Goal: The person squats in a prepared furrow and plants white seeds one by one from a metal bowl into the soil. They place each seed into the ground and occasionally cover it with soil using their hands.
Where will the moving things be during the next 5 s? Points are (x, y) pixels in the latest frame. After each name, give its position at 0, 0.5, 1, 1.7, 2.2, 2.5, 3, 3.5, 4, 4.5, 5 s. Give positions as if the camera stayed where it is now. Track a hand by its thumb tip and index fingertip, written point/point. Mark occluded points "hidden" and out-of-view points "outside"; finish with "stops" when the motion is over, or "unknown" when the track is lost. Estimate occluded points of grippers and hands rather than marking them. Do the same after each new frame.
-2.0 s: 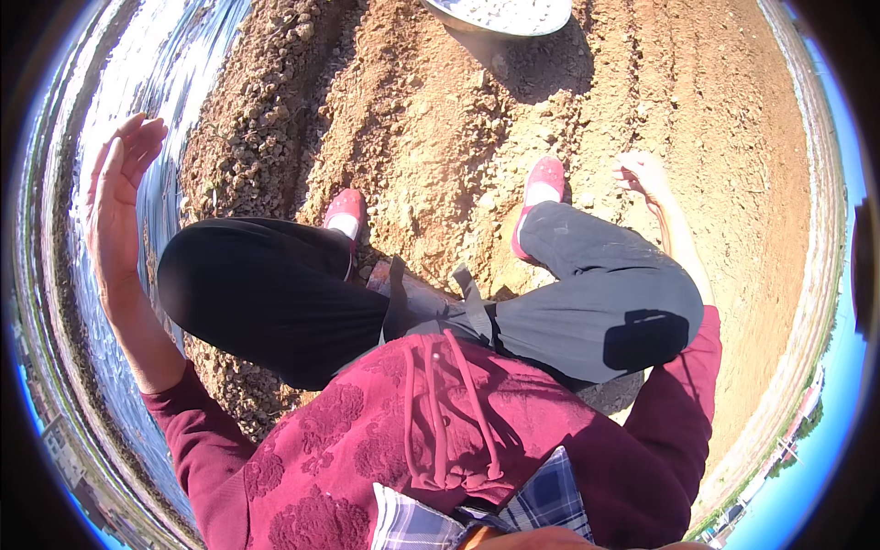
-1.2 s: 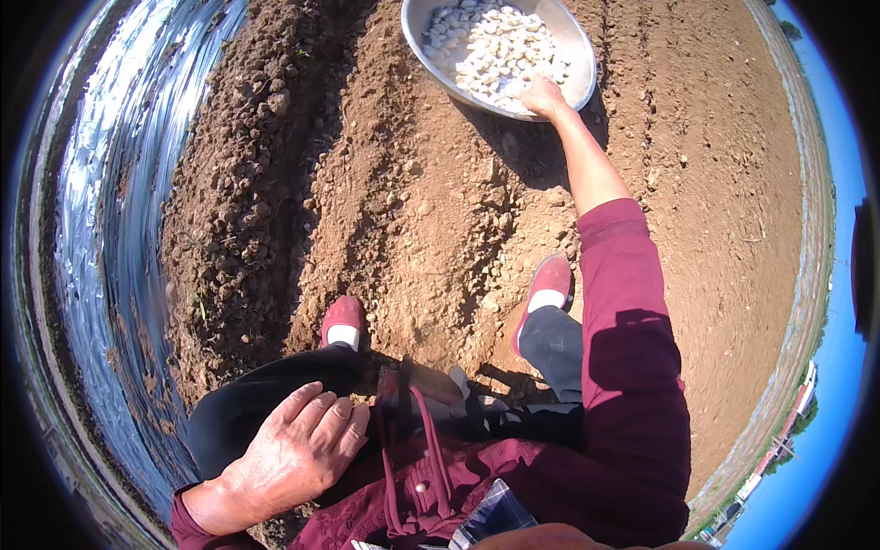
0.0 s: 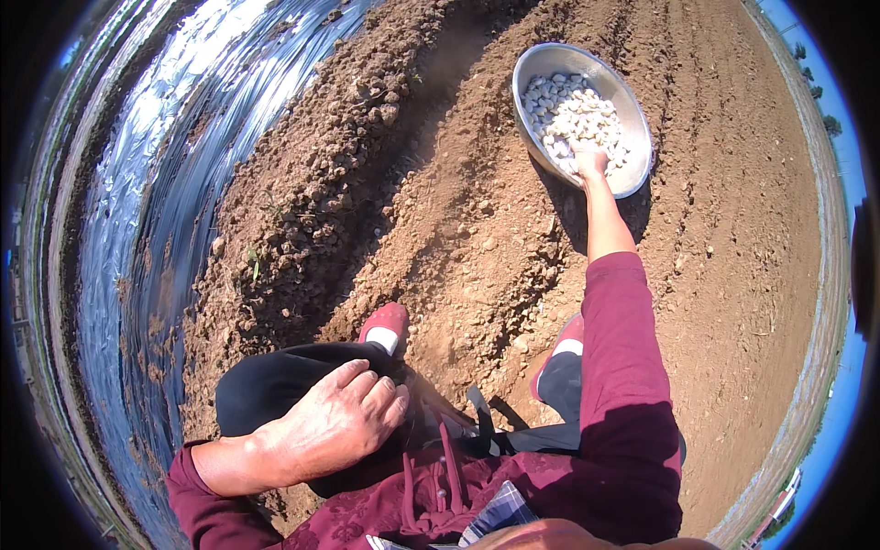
handful of white garlic cloves: (584, 148) (515, 257) (507, 265) (512, 268) (491, 266) (499, 272) (486, 276) (450, 290) (392, 311) (296, 344) hidden
left hand: (387, 420)/(397, 392) (398, 407)/(391, 395) (458, 421)/(472, 396) (502, 233)/(515, 235) (480, 241)/(504, 234) (486, 247)/(515, 240) (486, 249)/(504, 254) (425, 239)/(428, 239) (433, 136)/(454, 142) (308, 279)/(340, 283) (360, 242)/(409, 275)
right hand: (569, 143)/(570, 146) (517, 230)/(504, 233) (522, 230)/(506, 233) (542, 250)/(522, 248) (525, 241)/(531, 220) (513, 277)/(514, 262) (496, 276)/(504, 262) (558, 253)/(550, 247) (460, 286)/(460, 284) (452, 276)/(459, 273) (459, 278)/(460, 265)

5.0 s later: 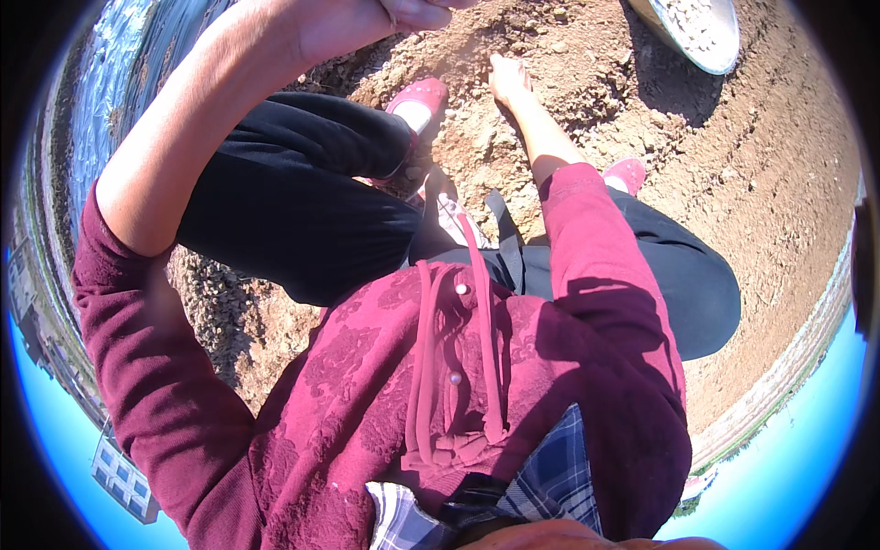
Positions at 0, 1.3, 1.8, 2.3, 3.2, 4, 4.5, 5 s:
handful of white garlic cloves: hidden (413, 51) outside outside (444, 18) (441, 31) outside outside
white garlic clove: hidden hidden (546, 43) (523, 49) hidden hidden hidden hidden
white garlic clove: hidden hidden hidden hidden outside outside (557, 24) hidden
left hand: outside outside/(481, 15) outside outside outside outside outside outside
right hand: (489, 77)/(492, 66) (473, 28)/(466, 10) (541, 39)/(542, 36) (525, 55)/(524, 54) (505, 15)/outside outside (554, 23)/(557, 23) (548, 26)/(553, 25)

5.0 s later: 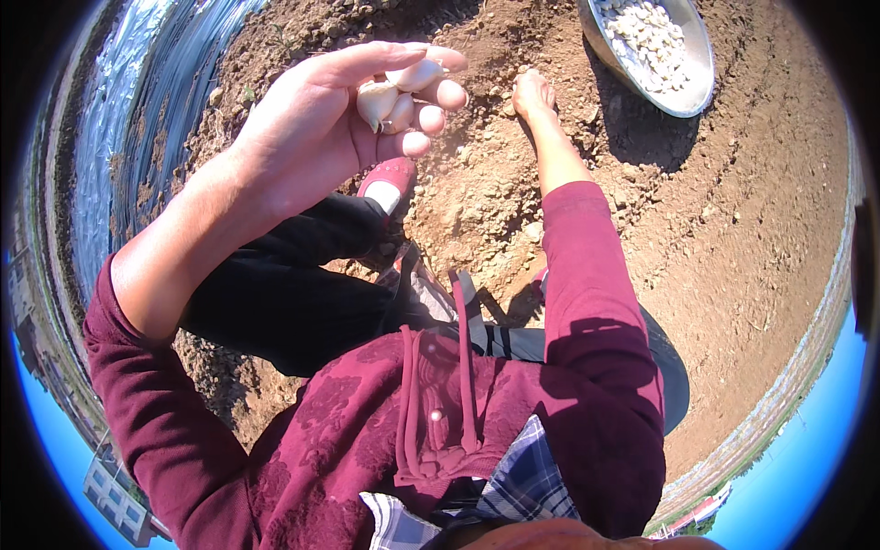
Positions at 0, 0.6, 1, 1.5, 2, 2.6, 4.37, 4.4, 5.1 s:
handful of white garlic cloves: (396, 94) (413, 106) (400, 146) (387, 147) (395, 116) (394, 127) (328, 100) (330, 98) (235, 56)
white garlic clove: hidden (446, 82) (431, 124) (556, 66) (544, 51) hidden hidden hidden hidden
white garlic clove: hidden hidden hidden hidden hidden hidden (332, 69) (347, 37) (430, 42)
left hand: (406, 42)/(458, 66) (426, 76)/(468, 76) (417, 131)/(459, 108) (406, 122)/(471, 91) (407, 92)/(468, 66) (409, 92)/(466, 76) (317, 30)/(368, 46) (312, 20)/(376, 33) outside
right hand: (515, 85)/(520, 83) (484, 102)/(478, 67) (439, 130)/(425, 105) (556, 61)/(558, 62) (544, 47)/(545, 48) (538, 57)/(535, 50) (333, 79)/(337, 51) (360, 44)/(360, 14) (433, 41)/(439, 37)

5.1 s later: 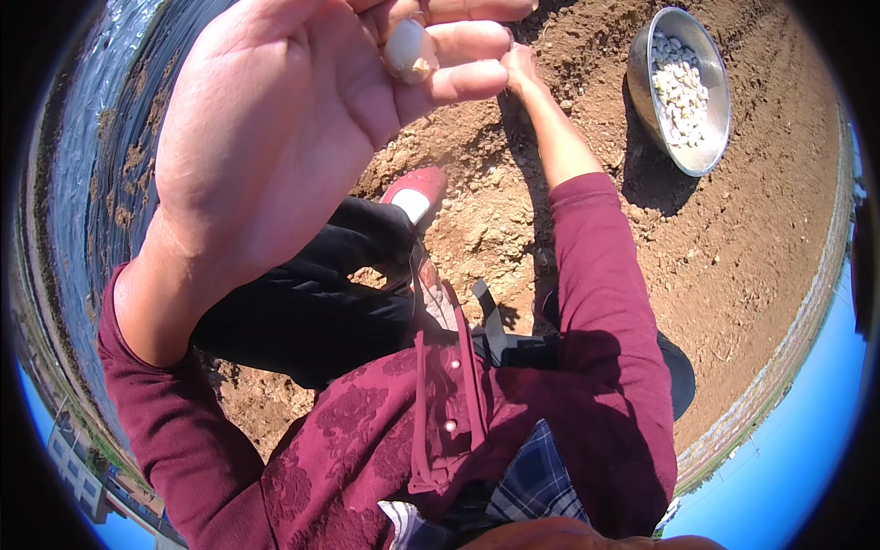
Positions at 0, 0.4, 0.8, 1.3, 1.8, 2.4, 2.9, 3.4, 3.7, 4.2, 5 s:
handful of white garlic cloves: (408, 49) (387, 53) (392, 59) (458, 52) (520, 96) (524, 79) (526, 50) (520, 30) hidden hidden hidden
left hand: outside outside outside outside (519, 6)/(569, 42) (510, 41)/(530, 42) (472, 388)/(493, 336) (489, 315)/(511, 262) (494, 299)/(516, 247) (503, 302)/(524, 248) (457, 375)/(471, 336)
right hand: (484, 55)/(489, 52) (494, 56)/(492, 47) (484, 55)/(481, 54) (538, 51)/(546, 32) (542, 113)/(544, 71) (516, 93)/(528, 58) (521, 46)/(526, 42) (523, 38)/(520, 37) (526, 39)/(520, 38) (517, 42)/(511, 40) (532, 92)/(545, 74)

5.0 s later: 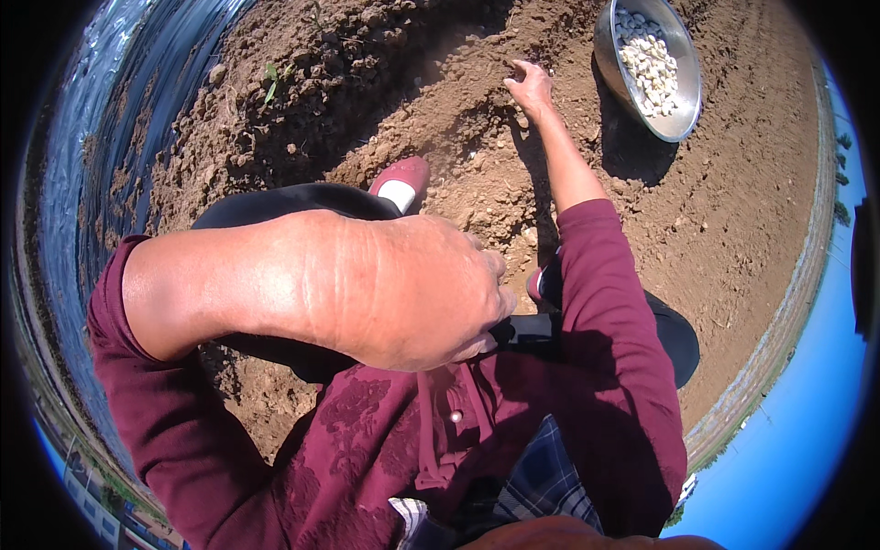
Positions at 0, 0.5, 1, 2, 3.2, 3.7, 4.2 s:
left hand: (458, 341)/(468, 302) (422, 334)/(425, 305) (414, 349)/(416, 324) (418, 369)/(422, 339) (426, 331)/(439, 302) (461, 245)/(470, 198) (448, 129)/(449, 90)
right hand: (502, 79)/(513, 61) (483, 101)/(499, 73) (418, 114)/(427, 71) (372, 172)/(373, 150) (459, 67)/(475, 45) (487, 125)/(493, 114) (550, 137)/(549, 134)

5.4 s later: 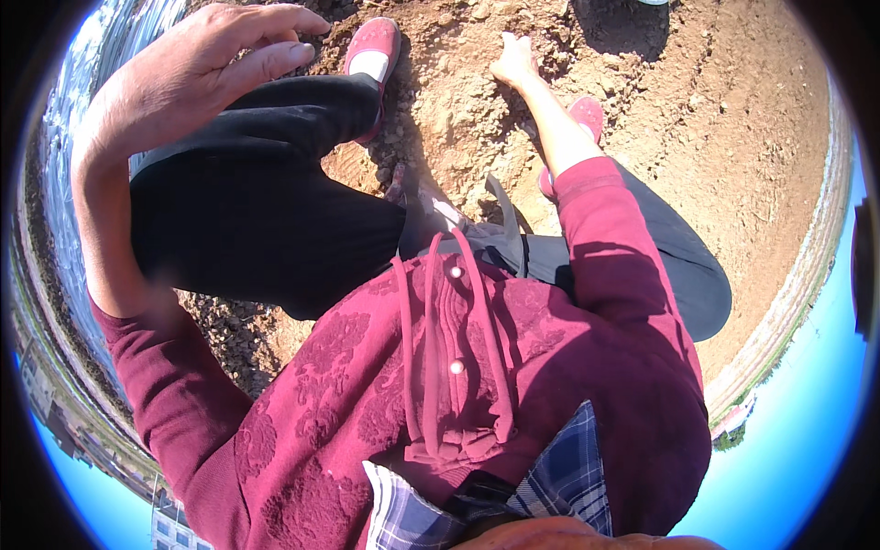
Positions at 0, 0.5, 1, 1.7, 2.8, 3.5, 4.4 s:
left hand: (291, 53)/(313, 21) (288, 61)/(303, 34) (271, 69)/(287, 38) (332, 106)/(342, 58) (453, 51)/(460, 41) (453, 37)/(458, 17) (443, 25)/(458, 10)
right hand: (498, 64)/(504, 34) (442, 90)/(437, 57) (477, 124)/(472, 94) (396, 143)/(380, 127) (531, 31)/outside (486, 19)/outside outside

